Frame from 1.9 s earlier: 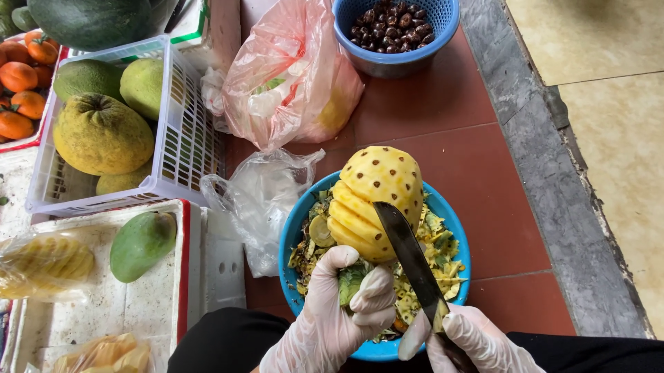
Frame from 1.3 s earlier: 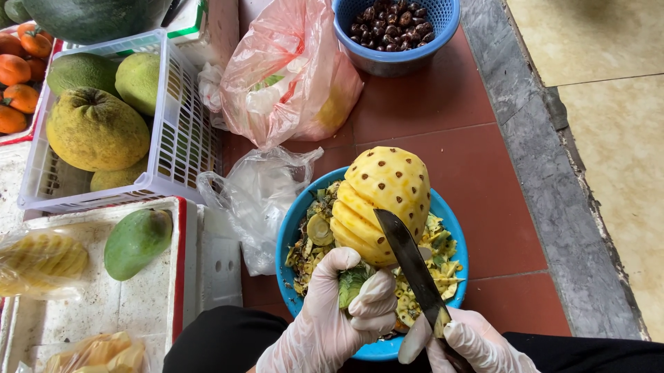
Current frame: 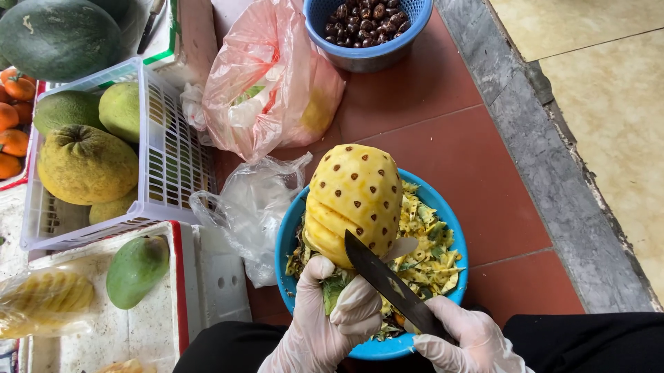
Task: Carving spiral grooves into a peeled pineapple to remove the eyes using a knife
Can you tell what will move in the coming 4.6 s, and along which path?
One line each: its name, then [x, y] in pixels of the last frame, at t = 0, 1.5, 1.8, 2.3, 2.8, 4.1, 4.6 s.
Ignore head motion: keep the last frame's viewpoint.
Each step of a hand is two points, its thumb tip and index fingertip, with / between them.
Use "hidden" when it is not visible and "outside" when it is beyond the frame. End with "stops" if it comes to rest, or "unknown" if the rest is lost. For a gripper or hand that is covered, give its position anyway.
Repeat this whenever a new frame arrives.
peeled yellow pineapple: [354, 205] [366, 216] [367, 218] [353, 213] [329, 200] [472, 294] [452, 322]
large dark-bladed knife: [391, 287] [407, 270] [393, 256] [432, 243] [428, 251] [520, 211] [495, 233]
left hand: [330, 262]/[398, 254] [332, 277]/[366, 288] [334, 276]/[335, 314] [335, 275]/[339, 307] [314, 259]/[323, 292] [431, 353]/[443, 343] outside/[392, 286]
right hand: [419, 344]/[415, 314] [455, 343]/[420, 350] [426, 319]/[405, 349] [476, 325]/[425, 343] [450, 281]/[453, 244] [551, 252]/[492, 263] unknown

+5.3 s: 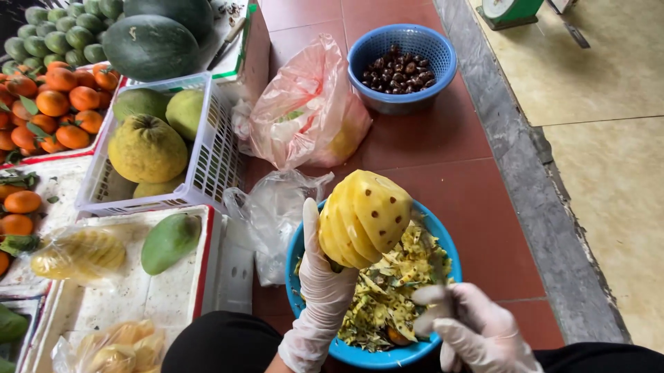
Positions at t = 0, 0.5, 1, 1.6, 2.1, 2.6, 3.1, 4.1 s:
peeled yellow pineapple: [364, 219] [349, 221] [356, 219] [361, 213] [361, 212] [365, 213] [367, 209] [361, 216]
large dark-bladed knife: [436, 264] [381, 265] [387, 261] [377, 280] [375, 279] [361, 255] [384, 260] [393, 265]
left hand: [363, 250]/[309, 210] [351, 245]/[309, 219] [354, 245]/[306, 217] [354, 243]/[313, 207] [358, 245]/[313, 208] [357, 253]/[310, 212] [351, 243]/[311, 206] [359, 244]/[314, 213]
right hand: [444, 324]/[425, 295] [400, 328]/[396, 308] [407, 320]/[399, 310] [397, 330]/[403, 306] [394, 331]/[398, 306] [373, 307]/[383, 286] [396, 313]/[400, 291] [408, 322]/[409, 305]

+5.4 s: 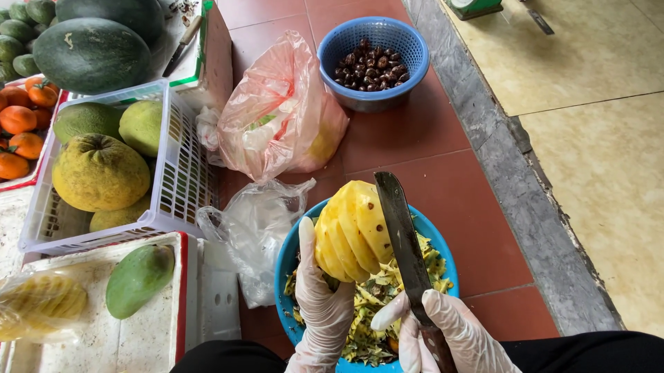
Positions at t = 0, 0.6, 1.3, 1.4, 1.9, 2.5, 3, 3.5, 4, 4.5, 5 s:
peeled yellow pineapple: [355, 230] [354, 230] [366, 232] [364, 229] [367, 241] [370, 234] [343, 225] [354, 226] [350, 226] [359, 229] [360, 230]
large dark-bladed knife: [404, 247] [402, 243] [417, 279] [394, 269] [384, 254] [432, 268] [425, 267] [390, 276] [384, 277] [369, 250] [397, 252]
left hand: [355, 264]/[309, 227] [352, 262]/[309, 229] [350, 259]/[316, 228] [353, 258]/[314, 228] [354, 268]/[316, 241] [368, 278]/[326, 220] [344, 266]/[295, 221] [355, 285]/[319, 222] [359, 273]/[307, 223] [362, 274]/[313, 222] [364, 274]/[323, 216]
right hand: [431, 291]/[386, 324] [428, 286]/[386, 319] [435, 315]/[410, 317] [413, 337]/[407, 326] [400, 315]/[395, 310] [443, 331]/[426, 313] [447, 318]/[415, 343] [416, 333]/[421, 307] [403, 324]/[407, 307] [383, 306]/[383, 294] [426, 296]/[393, 327]

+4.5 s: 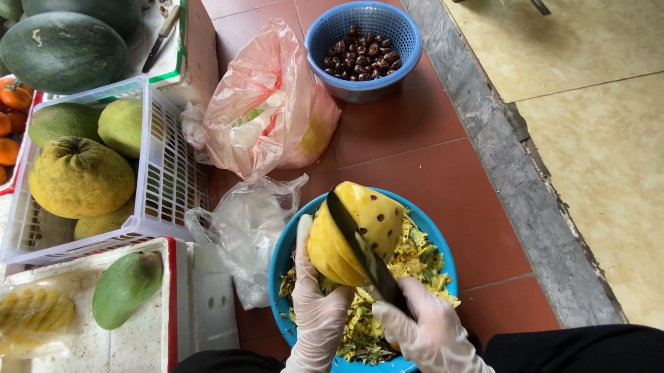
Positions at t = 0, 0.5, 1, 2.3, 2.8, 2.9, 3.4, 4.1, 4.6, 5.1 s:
peeled yellow pineapple: [355, 233] [355, 234] [362, 239] [344, 233] [355, 237] [362, 237] [353, 233] [369, 238] [364, 235] [363, 237]
large dark-bladed knife: [366, 254] [395, 255] [389, 234] [378, 270] [374, 244] [376, 260] [408, 248] [472, 224] [400, 276] [388, 272]
left hand: [359, 280]/[307, 227] [361, 281]/[317, 220] [351, 288]/[317, 222] [357, 274]/[294, 230] [365, 279]/[303, 232] [369, 281]/[309, 231] [367, 276]/[307, 224] [370, 283]/[321, 225] [352, 297]/[350, 252] [346, 300]/[348, 252]
right hand: [380, 313]/[381, 298] [426, 301]/[392, 333] [415, 269]/[379, 313] [398, 336]/[392, 328] [390, 307]/[382, 299] [401, 318]/[387, 307] [443, 306]/[404, 326] [486, 290]/[442, 274] [428, 334]/[426, 317] [414, 326]/[417, 312]

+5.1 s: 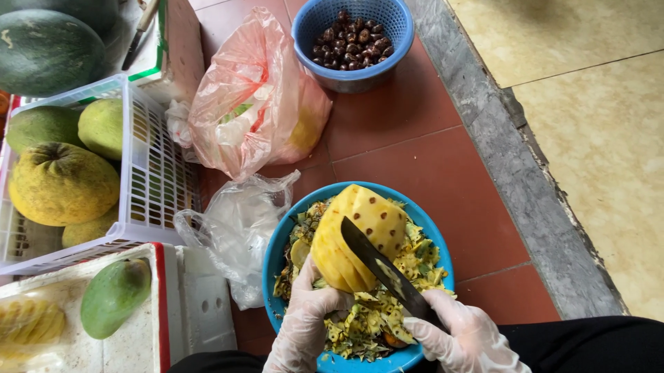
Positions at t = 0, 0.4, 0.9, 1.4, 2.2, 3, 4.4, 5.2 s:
peeled yellow pineapple: [358, 237] [368, 243] [357, 237] [365, 243] [361, 238] [357, 235] [369, 246] [358, 238]
large dark-bladed knife: [385, 270] [387, 254] [407, 259] [403, 257] [439, 241] [377, 282] [400, 269] [435, 252]
left hand: [341, 304]/[343, 253] [354, 301]/[334, 234] [342, 300]/[345, 258] [342, 306]/[349, 265] [346, 299]/[333, 240] [342, 300]/[344, 256] [347, 306]/[354, 271] [346, 298]/[347, 261]
right hand: [413, 326]/[416, 309] [407, 311]/[399, 313] [443, 312]/[403, 348] [437, 309]/[401, 340] [453, 300]/[413, 320] [398, 331]/[403, 320] [428, 322]/[399, 355] [456, 315]/[421, 332]

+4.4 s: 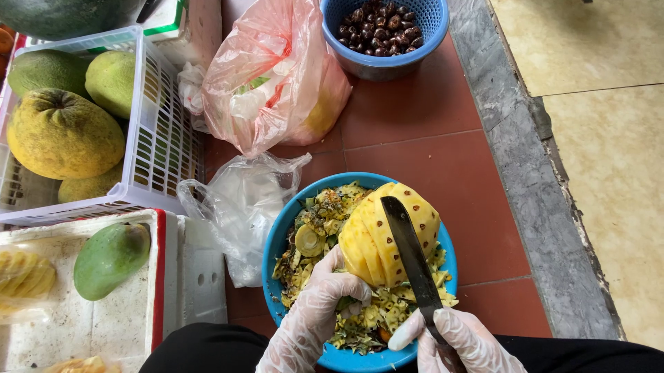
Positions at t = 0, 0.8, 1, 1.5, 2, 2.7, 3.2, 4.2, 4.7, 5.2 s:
peeled yellow pineapple: [388, 234] [376, 225] [377, 217] [378, 217] [377, 219] [380, 226] [391, 238] [374, 224] [371, 222] [367, 219]
large dark-bladed knife: [415, 261] [453, 248] [397, 283] [387, 278] [383, 265] [403, 270] [401, 255] [378, 267] [399, 274] [386, 258]
left hand: [360, 293]/[368, 258] [359, 285]/[361, 246] [359, 273]/[367, 257] [356, 270]/[366, 272] [360, 278]/[367, 261] [355, 279]/[365, 281] [366, 293]/[378, 274] [353, 270]/[371, 277] [348, 267]/[357, 288] [344, 261]/[352, 285]
right hand: [441, 317]/[405, 347] [469, 314]/[428, 326] [421, 343]/[414, 331] [410, 338]/[409, 330] [402, 319]/[400, 320] [434, 321]/[404, 355] [429, 303]/[397, 341] [399, 320]/[393, 319] [431, 325]/[405, 355] [418, 302]/[391, 340]

